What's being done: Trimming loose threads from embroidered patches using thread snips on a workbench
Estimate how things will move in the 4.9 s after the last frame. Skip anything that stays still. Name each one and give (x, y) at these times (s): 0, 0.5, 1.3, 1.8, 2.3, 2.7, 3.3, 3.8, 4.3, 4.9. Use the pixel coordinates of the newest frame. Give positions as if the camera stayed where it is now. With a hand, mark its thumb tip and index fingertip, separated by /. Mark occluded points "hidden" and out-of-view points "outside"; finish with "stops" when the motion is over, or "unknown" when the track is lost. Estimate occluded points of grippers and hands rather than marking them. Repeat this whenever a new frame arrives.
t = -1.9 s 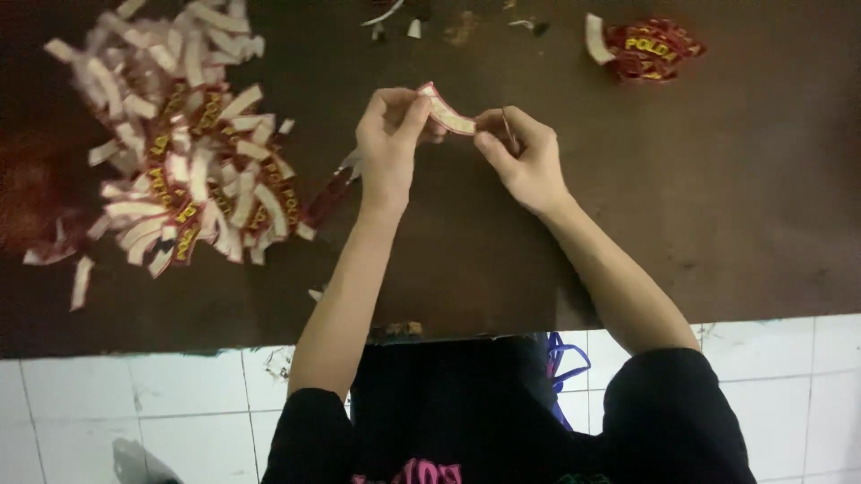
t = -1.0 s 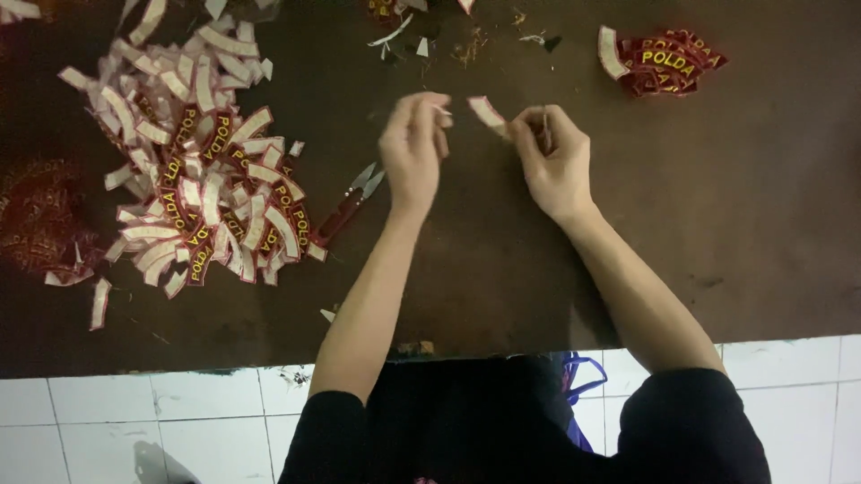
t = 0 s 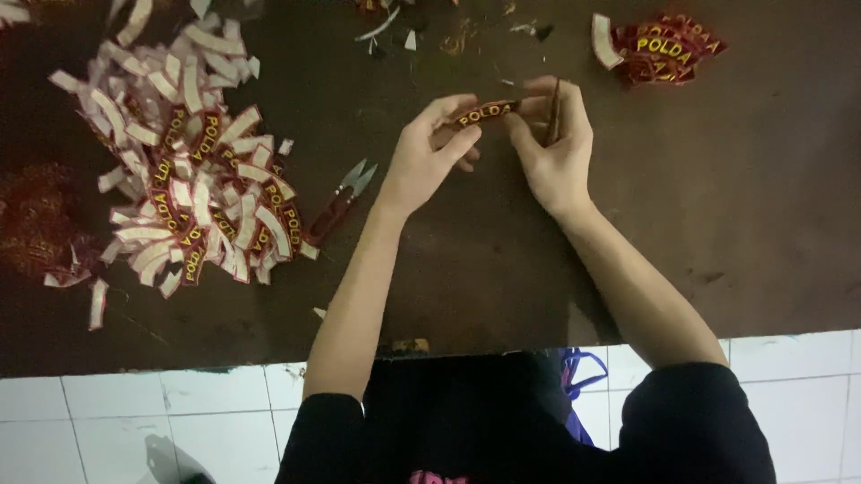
red embroidered POLDA patch: (486, 112) (482, 124) (467, 103) (454, 105) (471, 116) (467, 84) stops
thread snips with steel blades: (554, 113) (584, 82) (519, 111) (498, 119) (514, 120) (503, 119) (494, 116) (489, 120) (489, 127) (486, 128)
left hand: (476, 130)/(478, 101) (466, 126)/(468, 134) (457, 111)/(470, 101) (451, 103)/(462, 112) (462, 117)/(481, 121) (446, 100)/(463, 87) (446, 104)/(468, 93) (450, 104)/(458, 105) (439, 96)/(446, 113) (442, 95)/(442, 121)
right hand: (508, 113)/(526, 91) (562, 73)/(544, 118) (502, 120)/(519, 106) (480, 129)/(495, 116) (484, 113)/(492, 114) (485, 124)/(501, 102) (480, 129)/(497, 109) (481, 127)/(488, 117) (475, 137)/(488, 116) (470, 135)/(483, 125)

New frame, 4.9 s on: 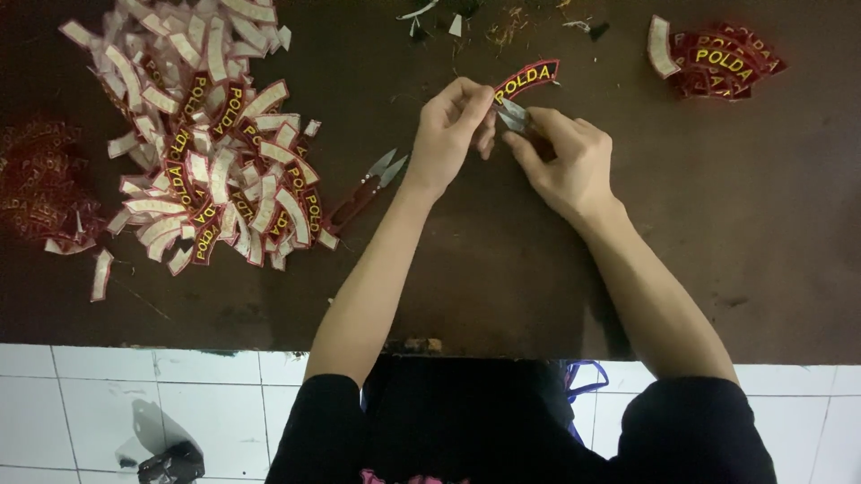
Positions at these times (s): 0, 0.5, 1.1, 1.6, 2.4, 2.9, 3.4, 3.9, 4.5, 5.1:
red embroidered POLDA patch: (525, 79) (527, 82) (529, 80) (523, 79) (525, 83) (528, 88) (525, 109) (527, 108) (508, 86) (509, 87)
thread snips with steel blades: (529, 128) (529, 127) (537, 119) (535, 120) (534, 121) (532, 123) (578, 111) (577, 112) (534, 122) (534, 121)
left hand: (493, 91)/(487, 118) (491, 91)/(488, 117) (499, 101)/(508, 96) (496, 99)/(500, 102) (493, 95)/(498, 106) (494, 95)/(499, 108) (518, 112)/(516, 120) (499, 106)/(515, 93) (484, 90)/(502, 100) (493, 95)/(500, 118)
right hand: (510, 133)/(526, 124) (515, 132)/(529, 127) (521, 126)/(539, 117) (521, 126)/(538, 118) (521, 127)/(534, 122) (522, 129)/(530, 125) (551, 102)/(554, 122) (551, 104)/(555, 125) (522, 128)/(543, 118) (519, 130)/(538, 116)

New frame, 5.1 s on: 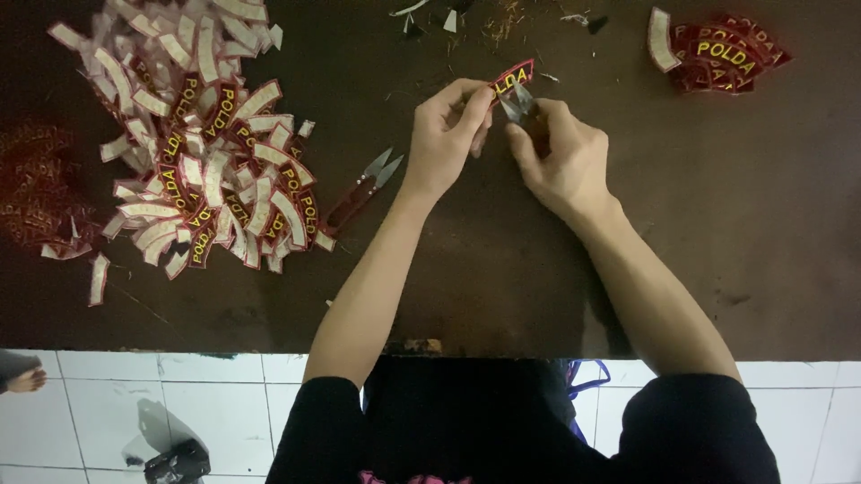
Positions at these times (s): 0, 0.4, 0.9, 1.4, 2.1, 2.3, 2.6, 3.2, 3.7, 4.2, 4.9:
thread snips with steel blades: (531, 117) (525, 118) (525, 118) (532, 115) (533, 111) (545, 107) (532, 115) (529, 118) (532, 119) (527, 122) (560, 110)
left hand: (489, 92)/(496, 115) (488, 93)/(496, 110) (487, 92)/(494, 112) (484, 90)/(500, 95) (492, 97)/(505, 100) (490, 96)/(505, 93) (488, 95)/(496, 95) (489, 93)/(496, 100) (492, 95)/(492, 110) (500, 107)/(498, 113) (500, 106)/(502, 97)
right hand: (516, 126)/(535, 112) (515, 123)/(528, 119) (515, 125)/(528, 122) (523, 121)/(538, 121) (523, 119)/(537, 114) (538, 115)/(541, 106) (516, 123)/(538, 115) (515, 125)/(536, 116) (511, 127)/(536, 111) (512, 128)/(525, 119) (539, 115)/(552, 100)

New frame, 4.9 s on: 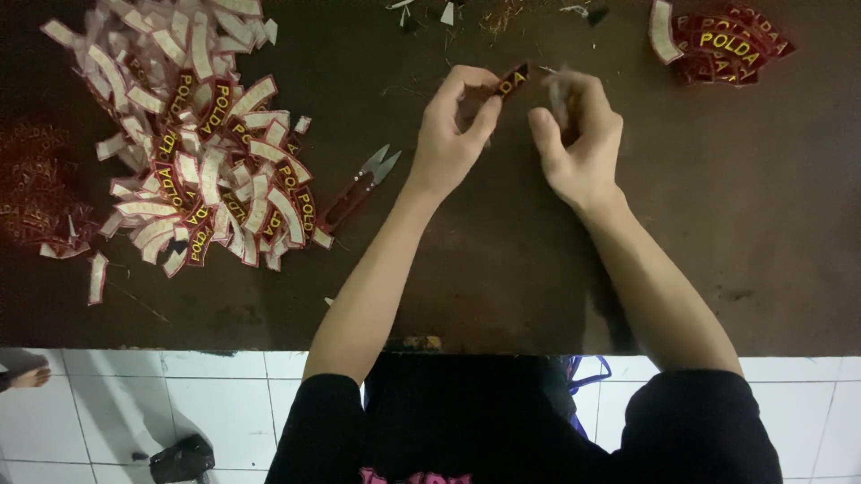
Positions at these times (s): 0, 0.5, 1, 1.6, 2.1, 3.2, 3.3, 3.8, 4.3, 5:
red embroidered POLDA patch: (502, 91) (526, 101) (512, 93) (498, 92) (507, 95) (491, 88) (490, 86) (492, 87) (489, 84) (494, 92)
thread snips with steel blades: (560, 105) (578, 97) (588, 104) (537, 108) (596, 94) (537, 106) stops
left hand: (499, 101)/(501, 92) (513, 107)/(518, 99) (499, 102)/(506, 99) (490, 95)/(501, 89) (500, 102)/(502, 101) (489, 99)/(496, 86) (490, 97)/(497, 84) (490, 95)/(495, 97) (488, 93)/(494, 84) (494, 98)/(502, 99)
right hand: (538, 110)/(551, 94) (552, 89)/(554, 113) (570, 88)/(577, 77) (519, 113)/(533, 116) (583, 87)/(564, 101) (519, 113)/(539, 97) (521, 111)/(538, 98) (517, 114)/(538, 99) (520, 117)/(541, 107) (525, 115)/(535, 94)

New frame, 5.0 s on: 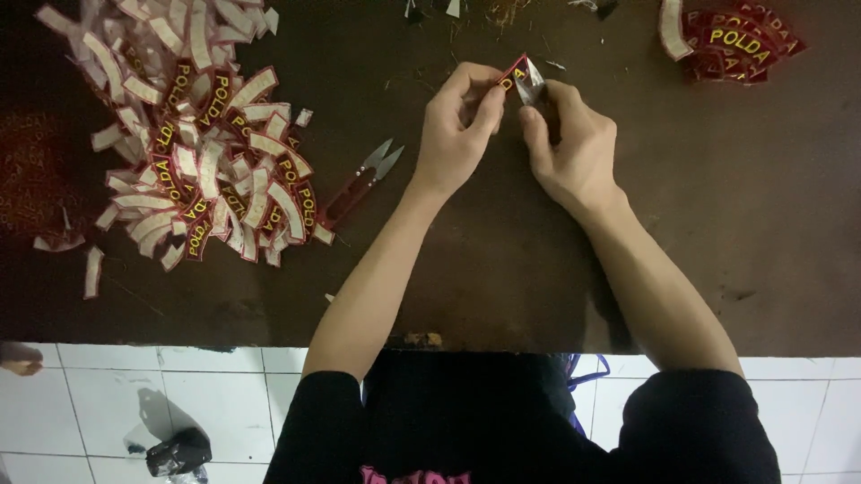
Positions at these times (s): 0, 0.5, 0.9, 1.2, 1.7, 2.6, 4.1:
red embroidered POLDA patch: (500, 86) (497, 78) (503, 85) (497, 80) (524, 98) (497, 78) (503, 85)
thread snips with steel blades: (540, 101) (535, 110) (541, 103) (543, 109) (558, 120) (542, 105) (538, 105)
left hand: (501, 92)/(509, 93) (494, 87)/(507, 79) (500, 93)/(508, 89) (495, 85)/(503, 86) (522, 110)/(517, 111) (492, 82)/(501, 86) (502, 90)/(505, 100)
right hand: (531, 110)/(541, 89) (519, 117)/(537, 102) (525, 108)/(539, 119) (521, 115)/(545, 95) (540, 103)/(543, 106) (521, 111)/(543, 92) (523, 110)/(536, 101)

